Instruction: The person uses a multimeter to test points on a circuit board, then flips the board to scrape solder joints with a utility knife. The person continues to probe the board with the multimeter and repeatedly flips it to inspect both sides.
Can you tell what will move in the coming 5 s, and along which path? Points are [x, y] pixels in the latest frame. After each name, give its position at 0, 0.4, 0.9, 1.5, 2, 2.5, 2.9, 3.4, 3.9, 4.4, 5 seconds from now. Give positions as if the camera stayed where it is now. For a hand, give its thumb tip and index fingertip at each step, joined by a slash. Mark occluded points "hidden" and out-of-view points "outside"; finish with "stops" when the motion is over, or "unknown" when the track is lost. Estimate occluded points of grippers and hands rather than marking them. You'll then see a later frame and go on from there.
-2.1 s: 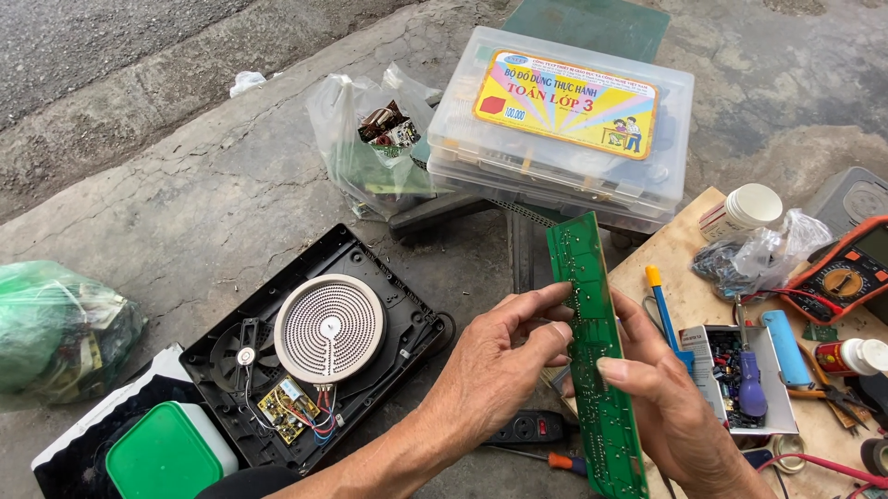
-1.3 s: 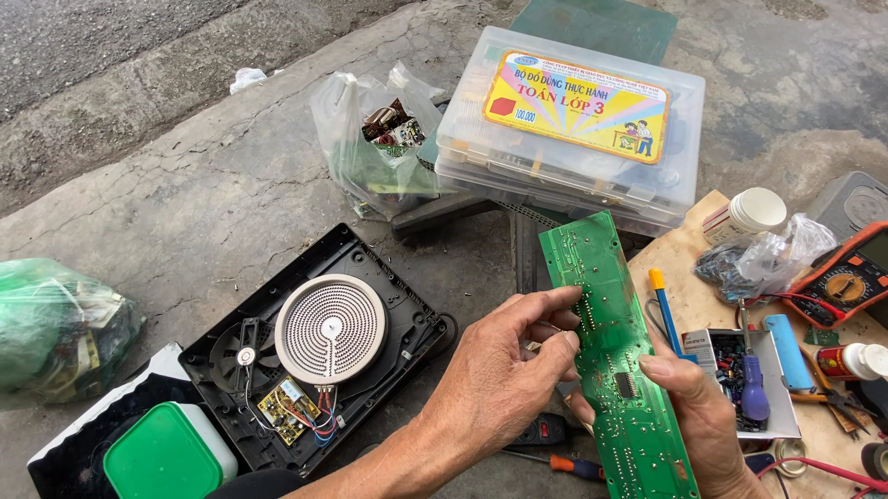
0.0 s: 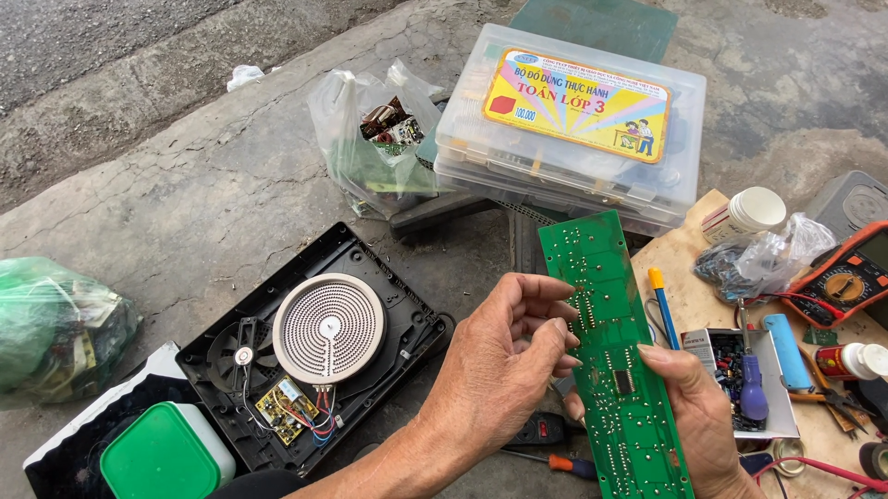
green circuit board with ribbon cable: [615, 360] [607, 363] [607, 365] outside outside outside outside outside outside outside [361, 321]
left hand: [554, 327]/[570, 300] [552, 327]/[575, 307] [574, 357]/[584, 319] [553, 462]/[555, 422] outside outside outside outside outside outside [373, 340]/[399, 343]
right hand: [645, 349]/[579, 335] [638, 353]/[573, 340] [636, 352]/[596, 348] [604, 493]/[553, 453] outside outside outside outside outside outside outside

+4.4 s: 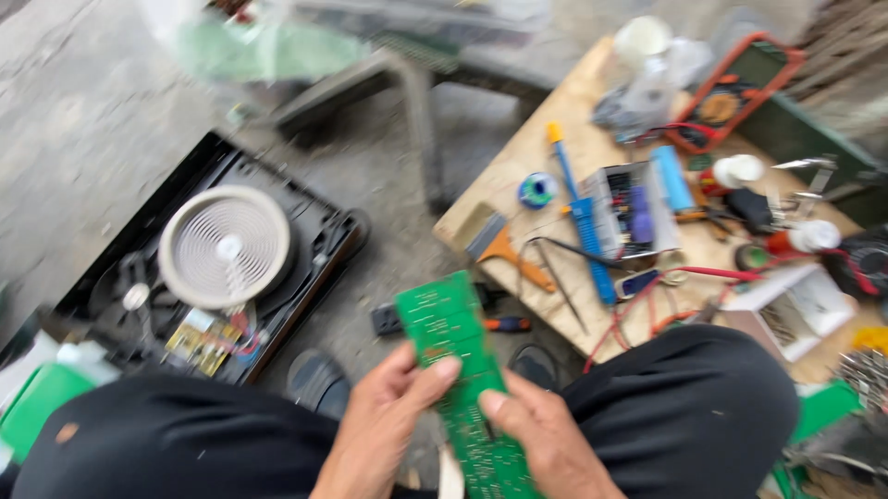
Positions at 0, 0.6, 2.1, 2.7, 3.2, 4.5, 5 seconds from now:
green circuit board with ribbon cable: [468, 395] [251, 228] [484, 353] [489, 363] [494, 385] [519, 388] [516, 386]
green utility knife: [668, 334] [668, 334] [713, 322] [621, 298] [660, 328] [628, 408] [604, 422]
left hand: [453, 368]/[466, 348] [271, 246]/[305, 247] [477, 312]/[495, 297] [476, 318]/[497, 302] [480, 345]/[499, 317] [500, 349]/[506, 330] [499, 350]/[507, 328]
right hand: [484, 400]/[453, 381] outside/[630, 484] [725, 329]/[736, 312] [619, 304]/[627, 283] [638, 295]/[643, 281] [543, 356]/[539, 339] [542, 374]/[538, 346]

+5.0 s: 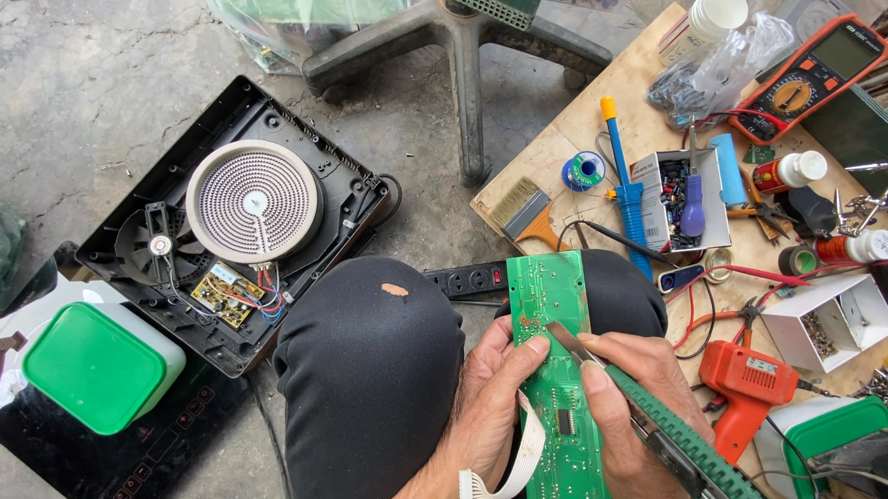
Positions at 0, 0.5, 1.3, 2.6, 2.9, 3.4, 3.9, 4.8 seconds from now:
green utility knife: [663, 430] [647, 437] [678, 426] [681, 433] [678, 431] [692, 437] [739, 393] [737, 392]
left hand: [543, 339]/[549, 316] [543, 343]/[551, 323] [541, 346]/[551, 319] [544, 348]/[547, 324] [545, 347]/[550, 323] [548, 353]/[548, 326] [556, 360]/[563, 344] [564, 366]/[572, 346]
right hand: [594, 370]/[589, 340] [588, 372]/[583, 355] [592, 365]/[587, 347] [597, 373]/[590, 351] [602, 373]/[594, 351] [619, 381]/[613, 359] [651, 365]/[632, 354] [637, 365]/[620, 358]

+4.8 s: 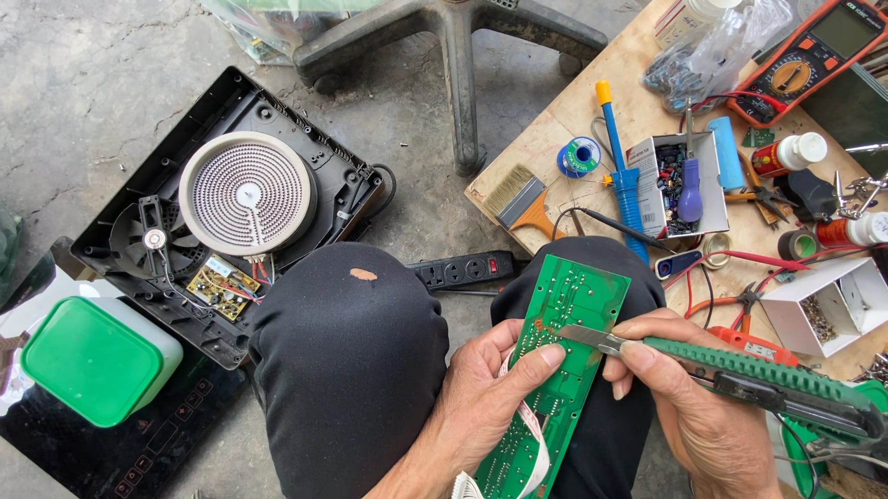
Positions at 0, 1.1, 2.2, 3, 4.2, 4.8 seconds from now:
green utility knife: [731, 374] [740, 388] [733, 366] [739, 390] [701, 430] [673, 447]
left hand: [557, 351]/[566, 333] [562, 360]/[570, 339] [564, 360]/[575, 349] [565, 358]/[577, 348] [552, 347]/[567, 319] [532, 341]/[549, 317]
right hand: [630, 350]/[614, 343] [646, 357]/[628, 340] [641, 339]/[619, 336] [640, 358]/[619, 349] [628, 370]/[628, 345] [615, 394]/[615, 370]

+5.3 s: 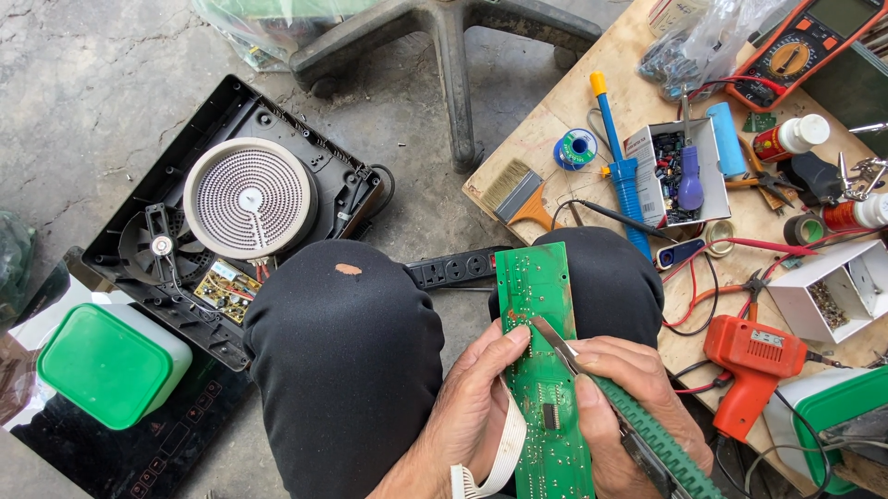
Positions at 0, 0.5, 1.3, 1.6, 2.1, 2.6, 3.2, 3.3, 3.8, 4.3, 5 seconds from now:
green circuit board with ribbon cable: [542, 377] [543, 379] [560, 380] [552, 377] [575, 375] [585, 368] stops
green utility knife: [644, 432] [636, 436] [687, 432] [732, 418] [874, 365] [854, 357] [835, 346] [835, 345] [825, 325] [837, 342] [828, 338]
left hand: [525, 332]/[544, 316] [542, 341]/[552, 318] [562, 342]/[578, 310] [550, 336]/[560, 312] [620, 361]/[616, 325] [626, 352]/[626, 323] [625, 352]/[625, 327] [624, 353]/[624, 326] [623, 355]/[629, 326] stops
right hand: [586, 379]/[581, 359] [586, 388]/[584, 370] [629, 392]/[634, 362] [681, 384]/[687, 342] [783, 346]/[765, 321] [758, 345]/[737, 320] [750, 341]/[731, 315] [748, 342]/[730, 316] [740, 320]/[728, 307] [758, 337]/[740, 315] [745, 333]/[727, 316]

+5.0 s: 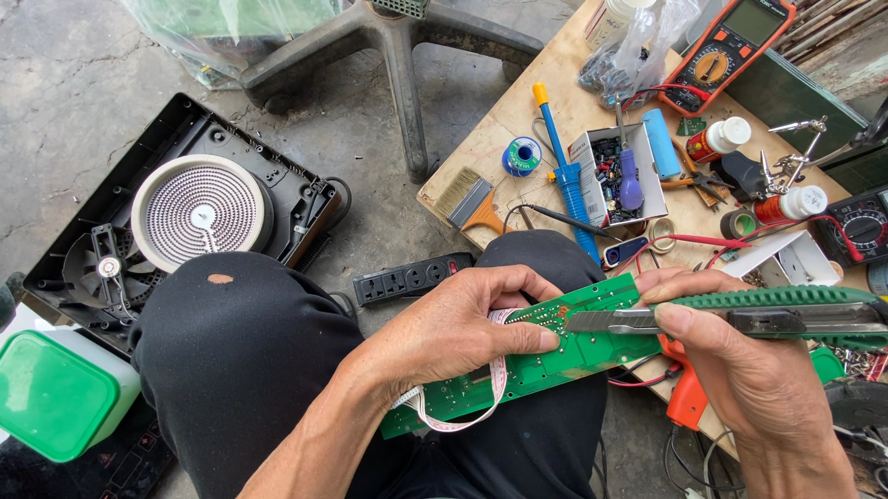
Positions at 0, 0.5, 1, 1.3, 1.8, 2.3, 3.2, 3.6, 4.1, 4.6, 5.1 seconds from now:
green circuit board with ribbon cable: [520, 356] [521, 356] [522, 354] [523, 361] [526, 367] [525, 362] [479, 304] [493, 239] [512, 72] [512, 54] [501, 74]
green utility knife: [735, 315] [736, 306] [732, 304] [731, 295] [755, 293] [702, 264] [664, 266] [643, 268] stops
left hand: [559, 344]/[566, 315] [559, 344]/[570, 317] [559, 343]/[569, 311] [557, 335]/[568, 309] [559, 336]/[584, 315] [553, 330]/[581, 306] [491, 255]/[500, 224] [533, 205]/[555, 151] [546, 153]/[546, 53] [523, 86]/[557, 28] [490, 125]/[544, 39]
right hand: [668, 317]/[653, 302] [666, 299]/[657, 291] [682, 300]/[668, 290] [682, 283]/[667, 269] [684, 264]/[695, 256] [630, 232]/[627, 217] [627, 279]/[614, 307] [609, 153]/[584, 121] [621, 36]/[589, 58] [626, 38]/[592, 45] [611, 32]/[570, 48]

